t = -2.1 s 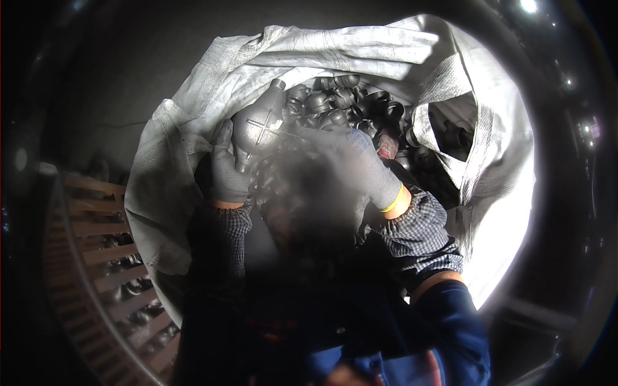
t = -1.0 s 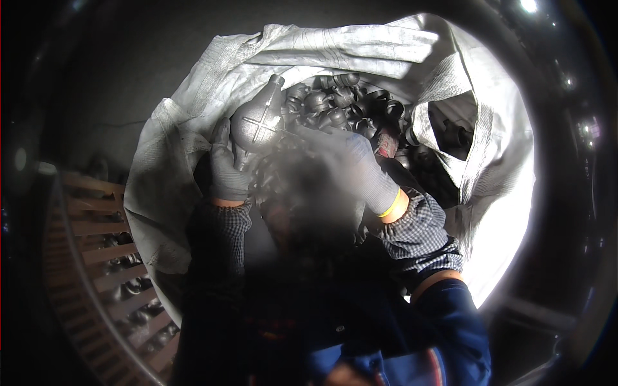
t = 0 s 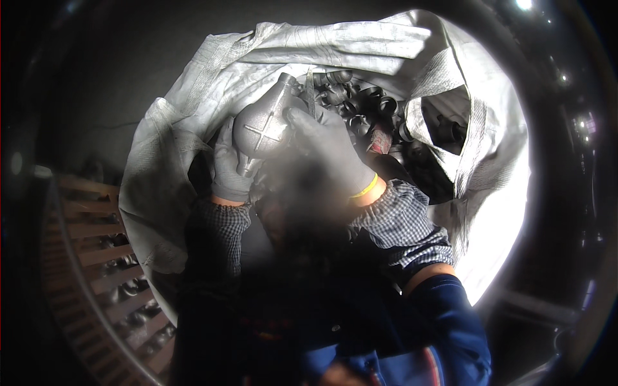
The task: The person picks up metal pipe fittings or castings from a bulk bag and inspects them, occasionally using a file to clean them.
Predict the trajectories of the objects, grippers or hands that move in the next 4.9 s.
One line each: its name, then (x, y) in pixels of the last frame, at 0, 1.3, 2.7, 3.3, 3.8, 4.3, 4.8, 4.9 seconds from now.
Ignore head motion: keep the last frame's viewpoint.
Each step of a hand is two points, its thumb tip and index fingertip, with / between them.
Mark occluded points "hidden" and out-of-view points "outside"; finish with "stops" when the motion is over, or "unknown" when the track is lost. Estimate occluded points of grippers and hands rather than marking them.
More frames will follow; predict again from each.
bulb-shaped gray metal casting: (263, 126) (293, 128) (255, 116) (249, 121) (250, 121) (249, 122) (245, 125) (244, 125)
thin flat metal file: (311, 96) (348, 80) (294, 104) (288, 110) (283, 133) (288, 130) (288, 141) (289, 141)
left hand: (226, 121)/(252, 110) (284, 132)/(279, 112) (222, 120)/(248, 102) (221, 115)/(246, 99) (212, 119)/(242, 101) (213, 121)/(241, 103) (212, 123)/(239, 108) (211, 123)/(239, 108)
right hand: (289, 115)/(285, 107) (315, 90)/(315, 97) (302, 126)/(291, 109) (308, 135)/(297, 109) (300, 152)/(287, 125) (310, 155)/(294, 125) (315, 154)/(300, 139) (318, 153)/(303, 139)

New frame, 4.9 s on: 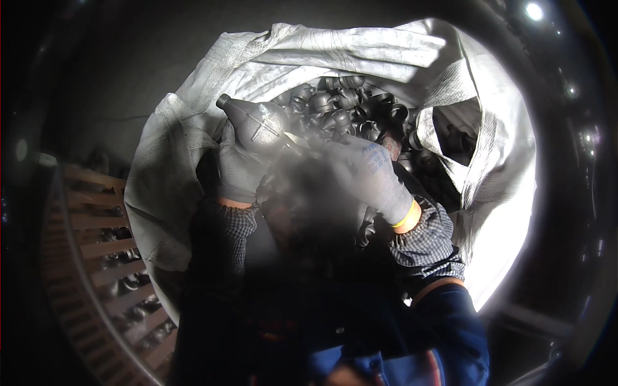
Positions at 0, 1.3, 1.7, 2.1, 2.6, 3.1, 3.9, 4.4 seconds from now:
thin flat metal file: (303, 145) (307, 122) (295, 132) (298, 132) (296, 140) (289, 145) (282, 139) (294, 132)
left hand: (224, 121)/(252, 108) (231, 121)/(258, 111) (234, 129)/(254, 116) (238, 126)/(256, 116) (232, 124)/(257, 117) (232, 124)/(253, 114) (234, 125)/(260, 119) (236, 127)/(260, 122)
right hand: (331, 158)/(318, 143) (326, 149)/(316, 121) (325, 152)/(308, 128) (325, 152)/(307, 128) (327, 163)/(301, 132) (318, 162)/(299, 139) (318, 153)/(293, 135) (327, 148)/(304, 129)

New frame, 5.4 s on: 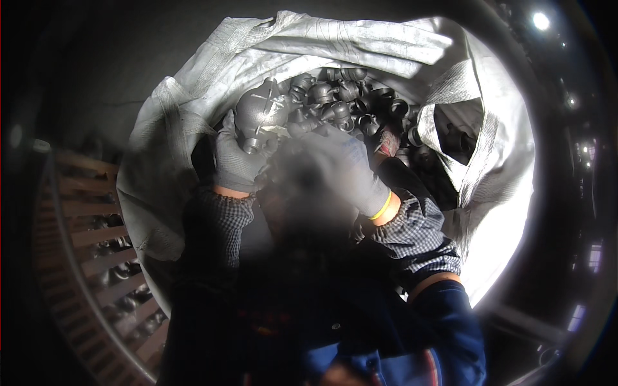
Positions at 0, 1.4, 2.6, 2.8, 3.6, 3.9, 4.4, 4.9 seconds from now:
thin flat metal file: (285, 134) (292, 131) (301, 114) (294, 117) (287, 125) (287, 136) (285, 143) (296, 126)
right hand: (315, 152)/(295, 125) (318, 148)/(301, 127) (325, 130)/(315, 111) (318, 137)/(310, 116) (311, 148)/(299, 119) (309, 150)/(298, 132) (303, 156)/(291, 156) (317, 143)/(305, 139)

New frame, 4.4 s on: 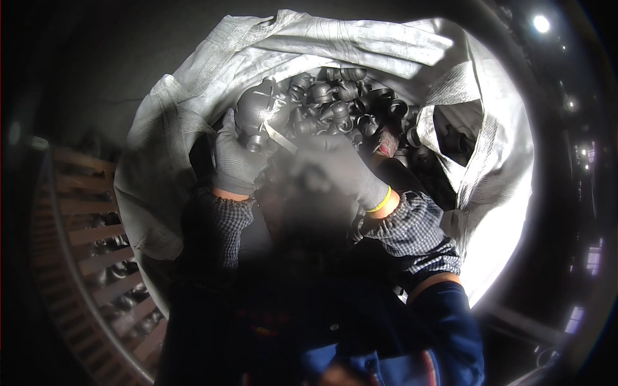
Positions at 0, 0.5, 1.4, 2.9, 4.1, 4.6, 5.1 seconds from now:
bulb-shaped gray metal casting: (262, 111) (260, 113) (295, 103) (285, 112) (286, 111) (286, 113) (276, 103)
thin flat metal file: (285, 142) (296, 125) (357, 94) (355, 98) (355, 101) (356, 89) (320, 86)
left hand: (230, 114)/(250, 109) (228, 114)/(252, 108) (240, 122)/(249, 111) (262, 113)/(269, 94) (269, 114)/(273, 97) (245, 99)/(272, 91) (239, 102)/(263, 92)
right hand: (303, 156)/(291, 155) (318, 143)/(306, 139) (341, 107)/(329, 105) (334, 112)/(328, 118) (333, 112)/(328, 119) (328, 100)/(325, 97) (287, 97)/(322, 82)

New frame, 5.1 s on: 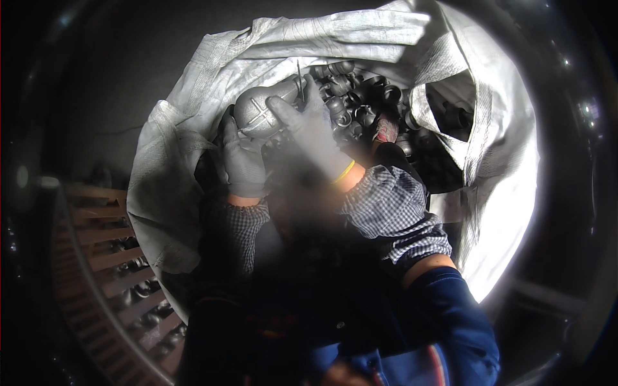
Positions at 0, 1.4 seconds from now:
thin flat metal file: (301, 87) (338, 79)
right hand: (270, 103)/(304, 82) (317, 95)/(309, 77)

